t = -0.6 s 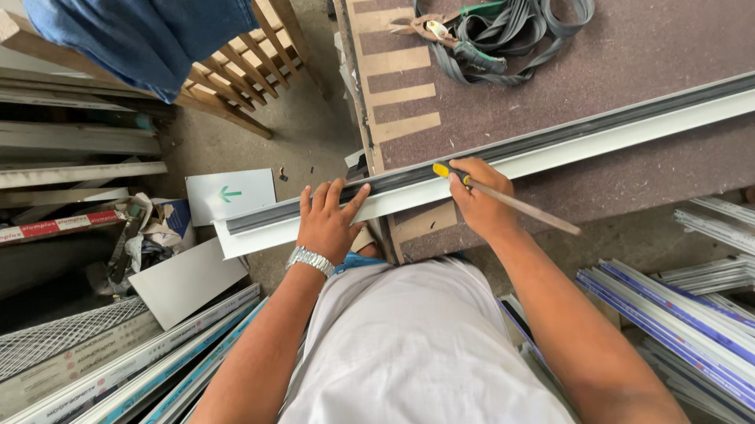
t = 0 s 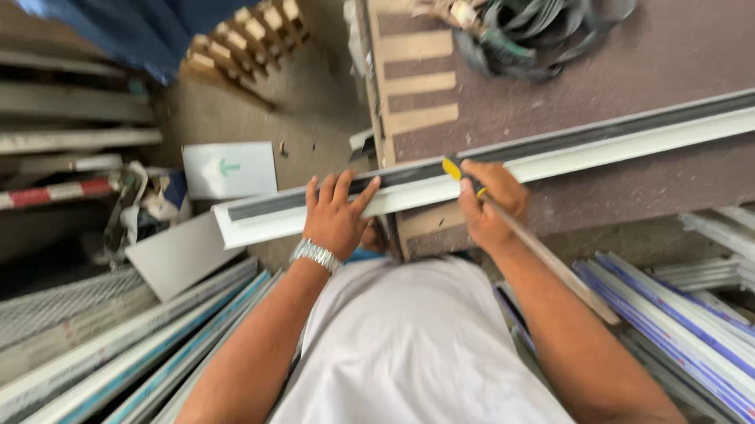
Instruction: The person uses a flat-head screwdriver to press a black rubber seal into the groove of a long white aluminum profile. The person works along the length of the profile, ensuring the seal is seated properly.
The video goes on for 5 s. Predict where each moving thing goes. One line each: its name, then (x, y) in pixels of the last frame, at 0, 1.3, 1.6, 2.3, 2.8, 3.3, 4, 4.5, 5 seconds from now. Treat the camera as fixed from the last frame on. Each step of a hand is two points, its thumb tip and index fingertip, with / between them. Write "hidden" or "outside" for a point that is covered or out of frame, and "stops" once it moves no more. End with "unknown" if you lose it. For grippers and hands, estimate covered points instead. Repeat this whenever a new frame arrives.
long white aluminum profile with black seal: (501, 166) (484, 165) (486, 165) (472, 165) (469, 170) (463, 173) (457, 173) (451, 175) (447, 173)
screwdriver with yellow and black handle: (514, 226) (491, 216) (482, 208) (467, 219) (460, 216) (447, 218) (453, 219) (451, 216) (439, 209)
left hand: (367, 223)/(377, 181) (370, 224)/(379, 182) (370, 223)/(379, 181) (368, 224)/(376, 182) (356, 214)/(346, 179) (261, 212)/(222, 195) (275, 209)/(235, 196) (272, 206)/(239, 199) (269, 205)/(232, 193)
right hand: (456, 179)/(459, 164) (438, 185)/(439, 169) (433, 186)/(434, 170) (416, 191)/(416, 173) (408, 193)/(404, 176) (394, 197)/(392, 182) (382, 194)/(378, 179) (376, 194)/(371, 179) (374, 197)/(364, 179)

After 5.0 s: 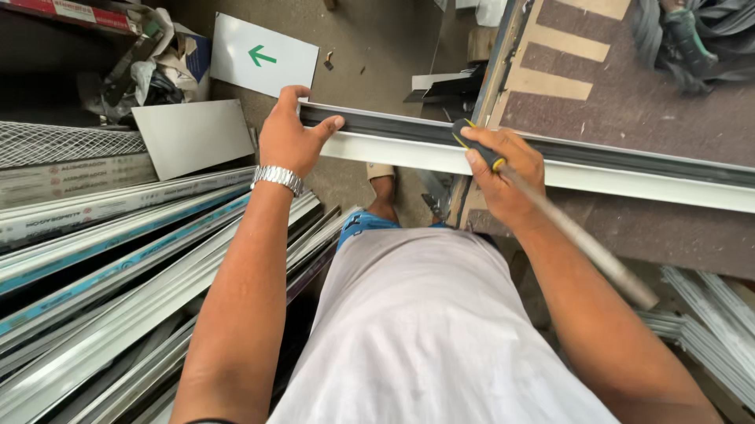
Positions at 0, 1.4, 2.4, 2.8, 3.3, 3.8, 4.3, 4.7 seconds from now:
long white aluminum profile with black seal: (543, 166) (554, 177) (543, 171) (537, 154) (549, 164) (554, 165) (544, 159) (540, 151)
screwdriver with yellow and black handle: (538, 201) (528, 163) (517, 156) (518, 152) (529, 161) (523, 159) (492, 141) (461, 138)
left hand: (336, 127)/(300, 97) (294, 124)/(301, 131) (300, 117)/(297, 130) (314, 116)/(296, 121) stops
right hand: (468, 163)/(467, 139) (463, 162)/(457, 148) (444, 153)/(439, 145) (432, 152)/(427, 138) (432, 153)/(426, 139) (426, 144)/(421, 129) (406, 143)/(400, 125) (396, 137)/(388, 122)

